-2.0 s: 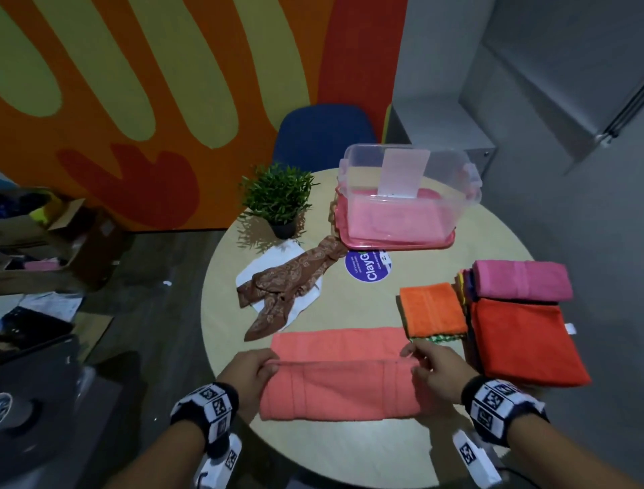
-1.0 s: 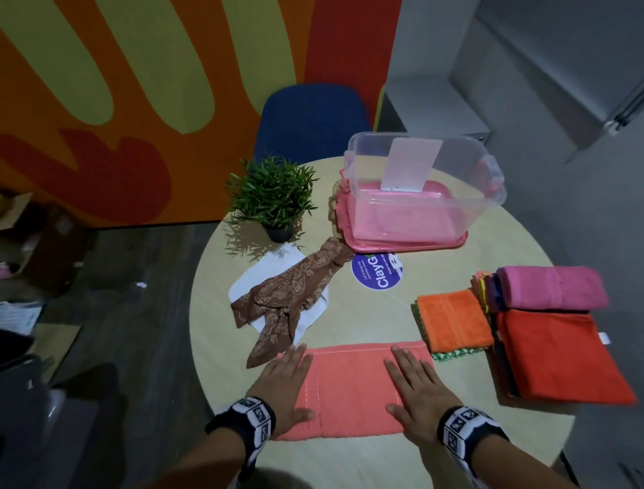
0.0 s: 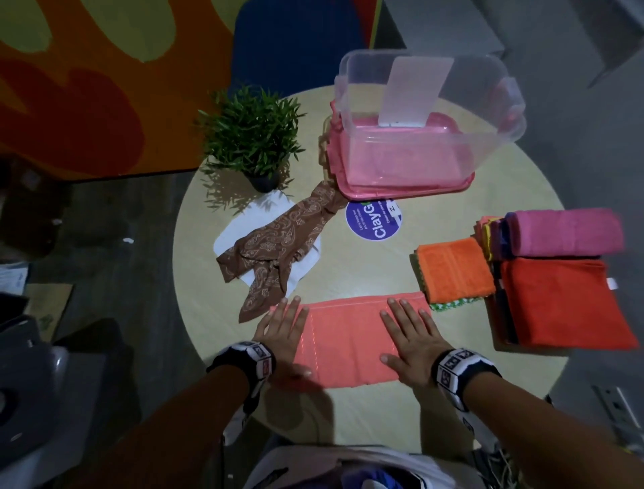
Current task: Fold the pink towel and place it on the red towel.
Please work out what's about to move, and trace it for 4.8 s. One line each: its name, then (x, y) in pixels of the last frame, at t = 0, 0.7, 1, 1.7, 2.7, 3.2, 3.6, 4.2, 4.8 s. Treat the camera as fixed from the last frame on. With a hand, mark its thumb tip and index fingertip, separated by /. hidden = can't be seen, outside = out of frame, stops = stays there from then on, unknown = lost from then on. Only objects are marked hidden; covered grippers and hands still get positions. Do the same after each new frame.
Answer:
salmon pink towel: (347, 341) (346, 347) (338, 334) (344, 317) (355, 307) (367, 354) (374, 340) (374, 333) (372, 334)
left hand: (321, 356)/(296, 303) (310, 375)/(301, 310) (300, 350)/(290, 313) (296, 359)/(313, 340) (350, 390)/(344, 356) (344, 355)/(341, 349) (338, 326)/(346, 304) (346, 310)/(344, 285) (351, 355)/(355, 301)
right hand: (382, 357)/(383, 308) (381, 359)/(384, 310) (378, 337)/(365, 289) (371, 352)/(360, 316) (387, 335)/(391, 334) (396, 347)/(404, 345) (408, 321)/(414, 322) (407, 312)/(414, 304) (394, 363)/(393, 304)

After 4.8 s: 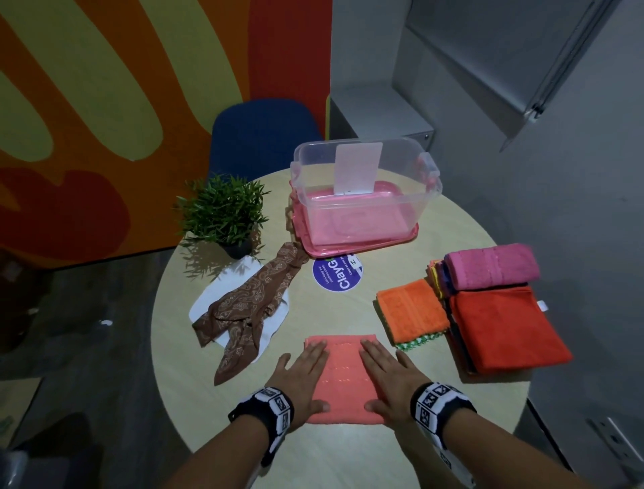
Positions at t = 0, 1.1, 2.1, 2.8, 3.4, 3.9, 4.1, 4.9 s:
salmon pink towel: (344, 379) (344, 379) (340, 387) (348, 386) (341, 386) (344, 402) (344, 374) (400, 302)
left hand: (327, 404)/(326, 349) (332, 424)/(332, 374) (313, 369)/(313, 368) (340, 382)/(342, 351) (318, 379)/(330, 352) (315, 400)/(324, 379) (316, 381)/(321, 360) (364, 296)/(362, 279)
right hand: (368, 406)/(362, 347) (364, 421)/(355, 357) (373, 369)/(364, 361) (365, 405)/(347, 360) (359, 380)/(348, 363) (369, 406)/(364, 378) (363, 387)/(359, 358) (431, 298)/(429, 282)

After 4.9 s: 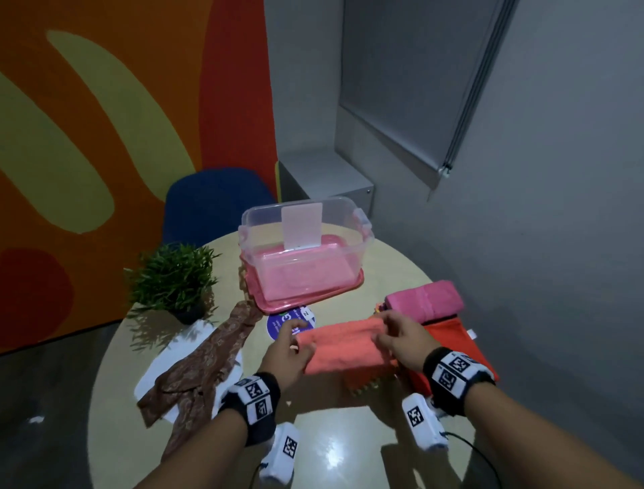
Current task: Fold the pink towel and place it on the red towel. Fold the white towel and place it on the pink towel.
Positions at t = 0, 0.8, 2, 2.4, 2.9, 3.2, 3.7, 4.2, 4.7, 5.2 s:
salmon pink towel: (344, 346) (424, 298) (413, 305) (416, 304) (421, 298) (415, 300) (430, 296) stops
white towel: (181, 349) (181, 349) (181, 349) (181, 349) (181, 349) (181, 349) (181, 349) (218, 366) (249, 362) (261, 371)
brown paisley cloth: (199, 371) (199, 371) (199, 371) (199, 371) (199, 371) (199, 371) (199, 371) (243, 381) (265, 388) (224, 341)
left hand: (311, 345)/(309, 328) (403, 297)/(410, 287) (404, 310)/(399, 286) (407, 308)/(401, 285) (414, 306)/(406, 276) (400, 309)/(391, 281) (258, 400)/(245, 382) (222, 460)/(228, 447) (229, 461)/(228, 425) (208, 365)/(215, 347)
right hand: (373, 338)/(369, 324) (456, 288)/(448, 276) (439, 301)/(426, 282) (441, 300)/(428, 279) (448, 298)/(436, 270) (427, 300)/(411, 281) (338, 354)/(327, 347) (266, 421)/(253, 402) (287, 408)/(275, 405) (267, 324)/(268, 324)

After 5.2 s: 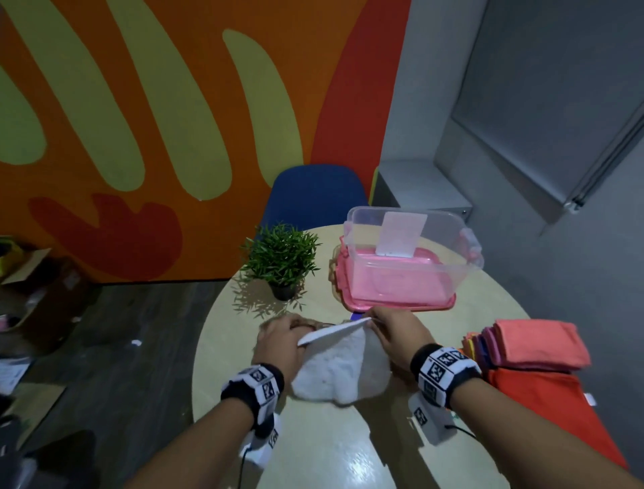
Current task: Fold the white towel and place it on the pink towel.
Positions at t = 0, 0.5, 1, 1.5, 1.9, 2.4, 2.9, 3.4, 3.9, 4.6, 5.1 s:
white towel: (340, 363) (347, 331) (344, 446) (341, 440) (341, 442) (334, 441) (327, 435) (334, 439) (341, 425) (341, 407) (335, 418)
brown paisley cloth: (314, 325) (343, 347) stops
left hand: (306, 343)/(313, 328) (306, 348)/(325, 339) (311, 441)/(306, 433) (297, 421)/(292, 417) (300, 423)/(294, 412) (297, 420)/(272, 406) (287, 413)/(283, 404) (314, 430)/(304, 429) (306, 447)/(324, 437) (324, 425)/(319, 429) (309, 422)/(308, 427)
right hand: (369, 321)/(368, 322) (383, 332)/(386, 336) (380, 456)/(383, 440) (385, 423)/(384, 412) (381, 421)/(384, 413) (376, 443)/(379, 421) (369, 463)/(358, 437) (367, 463)/(354, 455) (374, 458)/(356, 443) (365, 450)/(353, 429) (352, 433)/(358, 426)

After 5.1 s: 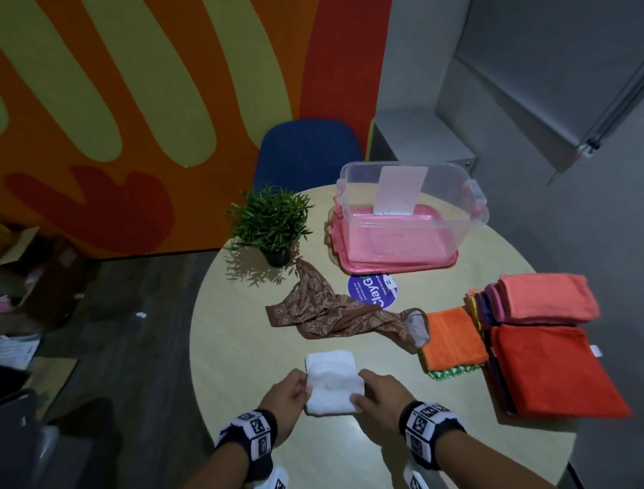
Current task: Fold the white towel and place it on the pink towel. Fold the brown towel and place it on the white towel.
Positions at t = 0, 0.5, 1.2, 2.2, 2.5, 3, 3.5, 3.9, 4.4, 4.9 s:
white towel: (333, 383) (330, 380) (331, 393) (440, 331) (440, 332) (461, 329) (455, 336) stops
brown paisley cloth: (340, 313) (340, 313) (340, 313) (340, 313) (341, 309) (314, 325) (305, 325) (352, 344) (355, 354) (376, 369)
left hand: (308, 387)/(308, 391) (307, 366)/(302, 377) (312, 373)/(307, 365) (432, 335)/(435, 306) (396, 334)/(392, 309) (340, 364)/(346, 360) (341, 369)/(349, 341) (331, 318)/(346, 307) (280, 326)/(290, 324) (352, 292)/(377, 289)
right hand: (352, 394)/(358, 387) (347, 370)/(357, 370) (345, 381)/(347, 366) (456, 344)/(454, 328) (455, 347)/(445, 329) (412, 342)/(413, 331) (356, 351)/(351, 343) (399, 313)/(385, 313) (425, 298)/(428, 304) (359, 344)/(362, 300)

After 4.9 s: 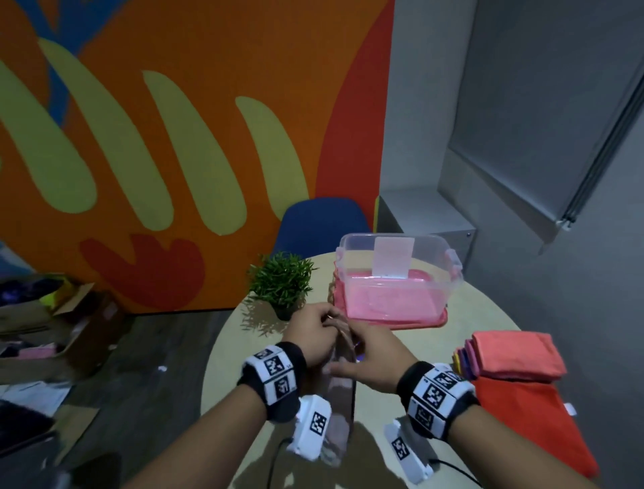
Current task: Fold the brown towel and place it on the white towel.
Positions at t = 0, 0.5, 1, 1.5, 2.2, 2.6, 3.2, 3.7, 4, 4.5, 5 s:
brown paisley cloth: (337, 388) (350, 356) (319, 275) (332, 338) (329, 303) (328, 367) (331, 427) (319, 402) (316, 402) (316, 402) (321, 399)
left hand: (326, 329)/(344, 327) (262, 319)/(280, 318) (257, 264)/(258, 264) (258, 303)/(279, 298) (239, 256)/(256, 250) (255, 419)/(273, 397) (272, 441)/(275, 446) (275, 379)/(270, 371) (284, 414)/(292, 400) (294, 425)/(288, 375) (289, 475)/(290, 445)
right hand: (325, 367)/(335, 337) (411, 301)/(403, 300) (384, 245)/(378, 245) (392, 280)/(383, 276) (392, 244)/(375, 243) (417, 395)/(390, 384) (390, 419)/(393, 430) (361, 367)/(367, 356) (350, 415)/(343, 393) (344, 415)/(343, 359) (367, 471)/(358, 439)

